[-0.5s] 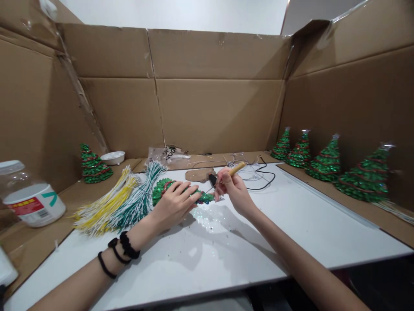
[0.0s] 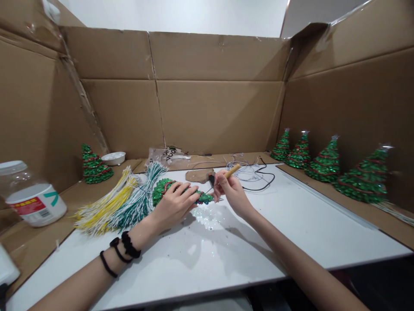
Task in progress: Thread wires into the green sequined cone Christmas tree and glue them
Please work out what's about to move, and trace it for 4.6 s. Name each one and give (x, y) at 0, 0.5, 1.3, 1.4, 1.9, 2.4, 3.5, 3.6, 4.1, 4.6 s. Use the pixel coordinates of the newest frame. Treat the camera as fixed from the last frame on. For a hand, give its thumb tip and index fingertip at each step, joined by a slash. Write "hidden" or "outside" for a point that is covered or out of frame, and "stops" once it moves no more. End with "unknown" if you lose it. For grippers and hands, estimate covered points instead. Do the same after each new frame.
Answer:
wooden-handled awl: (228, 174) (226, 177) (217, 187) (218, 186) (225, 176) (223, 178) (219, 181) stops
left hand: (193, 202)/(199, 197) (194, 204)/(200, 199) (196, 206)/(202, 200) (195, 205)/(202, 199) (197, 206)/(202, 199) (198, 208)/(202, 200) stops
right hand: (219, 173)/(218, 184) (219, 171)/(218, 183) (216, 174)/(219, 188) (218, 172)/(220, 186) (221, 171)/(218, 183) (218, 173)/(216, 185) (213, 179)/(214, 191) stops

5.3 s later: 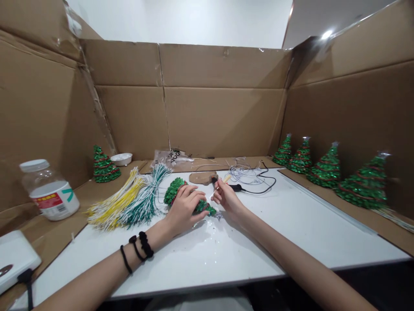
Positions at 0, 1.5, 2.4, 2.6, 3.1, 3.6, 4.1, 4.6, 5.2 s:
wooden-handled awl: (224, 182) (215, 198) (208, 202) stops
thick bundle of yellow and white wires: (122, 200) (122, 200) (121, 163) (144, 134) hidden hidden hidden (182, 65) (179, 91)
small bunch of yellow and white wires: hidden hidden hidden hidden hidden hidden hidden (222, 100) (339, 114)
left hand: (207, 210)/(207, 203) (158, 167)/(158, 157) (124, 167)/(122, 168) (152, 135)/(153, 140) (209, 94)/(215, 107) (192, 107)/(193, 106) (201, 102)/(201, 108) (196, 106)/(191, 120) (190, 113)/(186, 123)
right hand: (219, 177)/(217, 188) (211, 197)/(205, 197) (210, 194)/(204, 197) (203, 174)/(196, 173) (256, 53)/(247, 70) (227, 72)/(230, 65) (229, 75)/(224, 89) (270, 55)/(260, 76) unknown

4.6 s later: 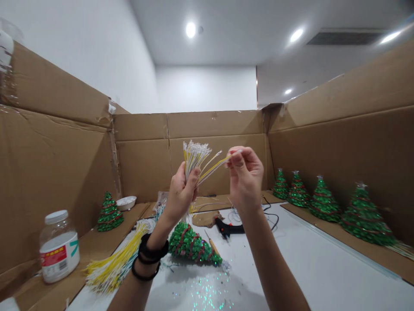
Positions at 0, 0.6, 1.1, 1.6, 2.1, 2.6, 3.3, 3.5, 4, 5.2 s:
small bunch of yellow and white wires: (213, 169) (281, 175) (227, 174) (224, 177) (222, 186) (212, 184) (209, 180) (216, 177) (266, 172) (234, 173)
left hand: (199, 170)/(196, 176) (195, 171)/(192, 176) (197, 172)/(194, 177) (195, 169)/(194, 177) (194, 168)/(192, 176) (197, 172)/(195, 176) (199, 172)/(199, 177) (204, 175)/(202, 181) (199, 173)/(198, 180) (205, 174)/(201, 182)
right hand: (233, 151)/(232, 156) (343, 140)/(345, 145) (212, 155)/(215, 161) (206, 159)/(204, 161) (211, 156)/(208, 164) (213, 154)/(207, 158) (217, 153)/(204, 153) (232, 151)/(221, 149) (283, 141)/(274, 146) (228, 151)/(230, 153)

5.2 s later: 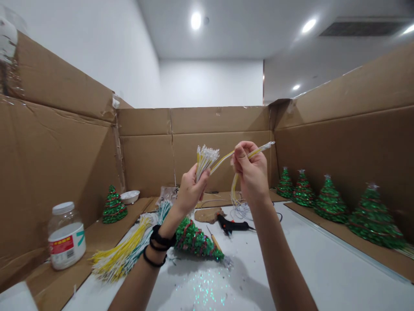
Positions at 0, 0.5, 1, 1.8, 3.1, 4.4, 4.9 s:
small bunch of yellow and white wires: (241, 168) (215, 175) (213, 175) (270, 166) (228, 172) (231, 179) (232, 179)
left hand: (210, 169)/(205, 178) (204, 167)/(204, 169) (207, 170)/(205, 170) (202, 167)/(202, 174) (205, 166)/(203, 168) (210, 170)/(208, 162) (209, 170)/(207, 165)
right hand: (235, 145)/(237, 149) (218, 148)/(212, 149) (220, 148)/(209, 153) (289, 133)/(277, 147) (208, 160)/(211, 155) (213, 160)/(216, 157) (213, 160)/(213, 163)

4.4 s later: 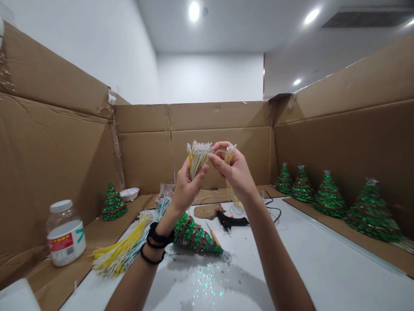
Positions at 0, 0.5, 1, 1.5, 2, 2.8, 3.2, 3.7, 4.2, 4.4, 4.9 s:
thick bundle of yellow and white wires: (197, 162) (196, 163) (196, 164) (193, 163) (192, 164) (194, 164) (195, 164) (188, 166) (191, 165) (190, 165) (194, 165)
small bunch of yellow and white wires: (228, 175) (230, 175) (229, 173) (219, 175) (216, 176) (215, 167) (228, 163) (243, 158) (235, 165) (234, 165) (230, 164)
left hand: (207, 167)/(206, 158) (207, 167)/(205, 162) (205, 165)/(202, 173) (206, 164)/(201, 172) (206, 166)/(201, 171) (206, 167)/(204, 168) (207, 166)/(203, 172) (195, 163)/(195, 172) (202, 163)/(199, 172) (200, 161)/(198, 171) (205, 162)/(203, 174)
right hand: (210, 156)/(214, 153) (210, 156)/(211, 160) (217, 147)/(217, 151) (208, 152)/(209, 157) (205, 150)/(205, 166) (221, 142)/(205, 141) (252, 135)/(236, 147) (223, 147)/(218, 146) (211, 155)/(204, 147) (210, 154)/(206, 149) (214, 152)/(205, 157)

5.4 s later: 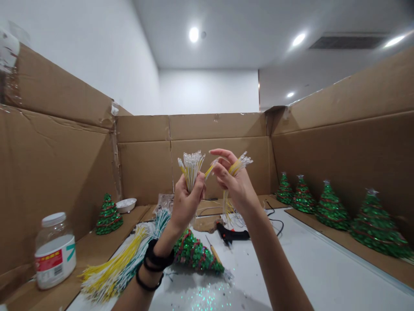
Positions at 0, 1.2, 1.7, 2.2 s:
left hand: (203, 174)/(202, 180) (201, 181)/(199, 189) (201, 178)/(202, 185) (205, 181)/(202, 185)
right hand: (214, 164)/(210, 157) (213, 166)/(210, 161) (212, 167)/(217, 166) (210, 166)/(213, 170)

